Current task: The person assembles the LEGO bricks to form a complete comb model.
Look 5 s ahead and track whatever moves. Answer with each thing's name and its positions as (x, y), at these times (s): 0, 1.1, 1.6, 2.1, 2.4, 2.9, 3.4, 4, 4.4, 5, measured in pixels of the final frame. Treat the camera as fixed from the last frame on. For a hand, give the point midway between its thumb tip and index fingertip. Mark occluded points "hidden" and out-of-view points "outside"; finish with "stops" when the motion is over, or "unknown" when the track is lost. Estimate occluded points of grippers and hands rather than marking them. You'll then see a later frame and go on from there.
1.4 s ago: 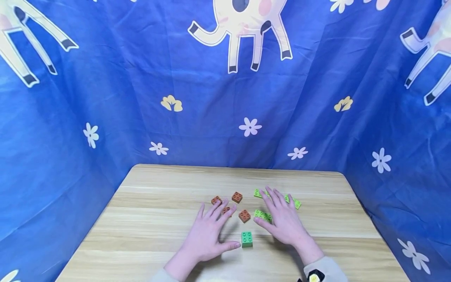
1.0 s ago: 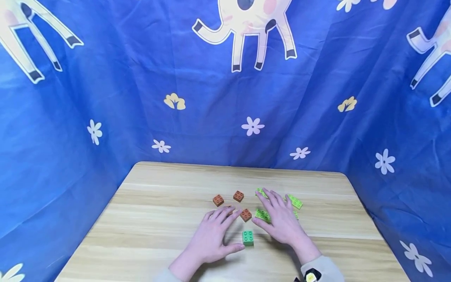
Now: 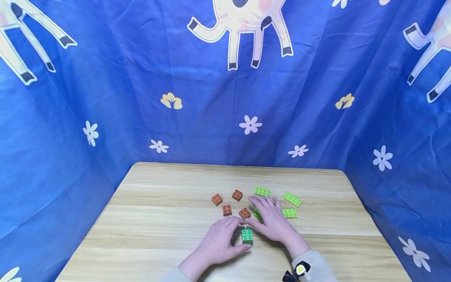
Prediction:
brown square LEGO brick: (245, 213) (245, 213) (245, 213) (247, 213) (249, 212) (252, 211) (252, 214) (251, 225) (249, 230) (247, 230)
right hand: (236, 209) (231, 213) (231, 215) (233, 214) (235, 212) (236, 212) (235, 216) (235, 228) (232, 234) (231, 235)

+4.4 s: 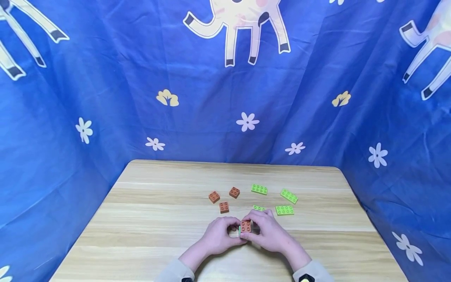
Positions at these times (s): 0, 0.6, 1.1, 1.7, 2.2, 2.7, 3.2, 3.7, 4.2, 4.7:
right hand: (229, 231) (228, 233) (227, 234) (228, 235) (227, 233) (227, 233) (227, 234) (227, 234) (228, 233) (240, 226)

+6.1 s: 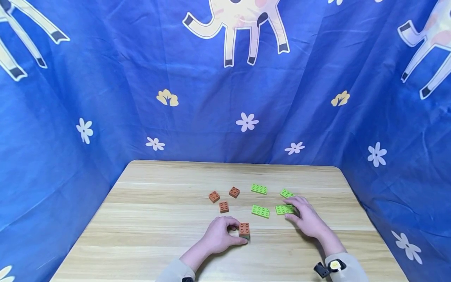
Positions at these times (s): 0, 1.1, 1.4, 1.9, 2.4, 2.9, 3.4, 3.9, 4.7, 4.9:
lime green LEGO plate: (285, 209) (287, 208) (284, 206) (276, 207) (269, 212) (262, 215) (254, 220) (250, 225) stops
right hand: (273, 208) (275, 209) (272, 206) (265, 208) (256, 213) (249, 216) (242, 221) (238, 226) stops

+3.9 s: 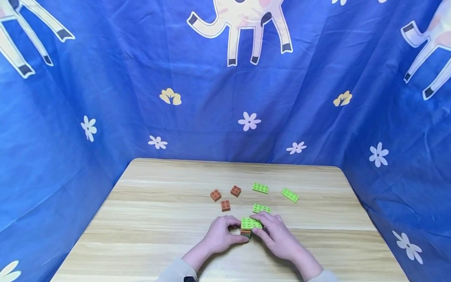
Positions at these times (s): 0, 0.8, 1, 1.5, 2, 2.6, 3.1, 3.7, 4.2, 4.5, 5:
left hand: (235, 234) (236, 233) (236, 228) (236, 226) (237, 227) (237, 227) (237, 226) (237, 227) (236, 225) (230, 215) (222, 205)

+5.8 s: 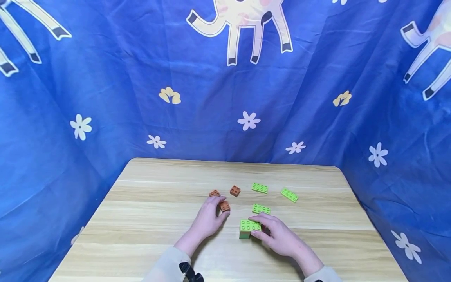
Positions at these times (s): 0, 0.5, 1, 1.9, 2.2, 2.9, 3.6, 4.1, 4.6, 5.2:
brown square LEGO brick: (225, 207) (225, 208) (228, 206) (240, 213) (242, 216) (245, 221) stops
left hand: (215, 206) (215, 207) (219, 207) (231, 214) (235, 218) (237, 222) stops

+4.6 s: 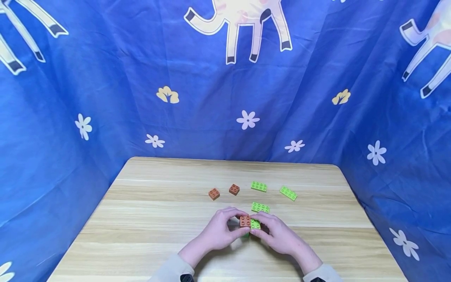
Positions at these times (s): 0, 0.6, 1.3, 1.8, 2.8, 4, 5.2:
right hand: (236, 226) (236, 226) (237, 226) (241, 224) (249, 211) stops

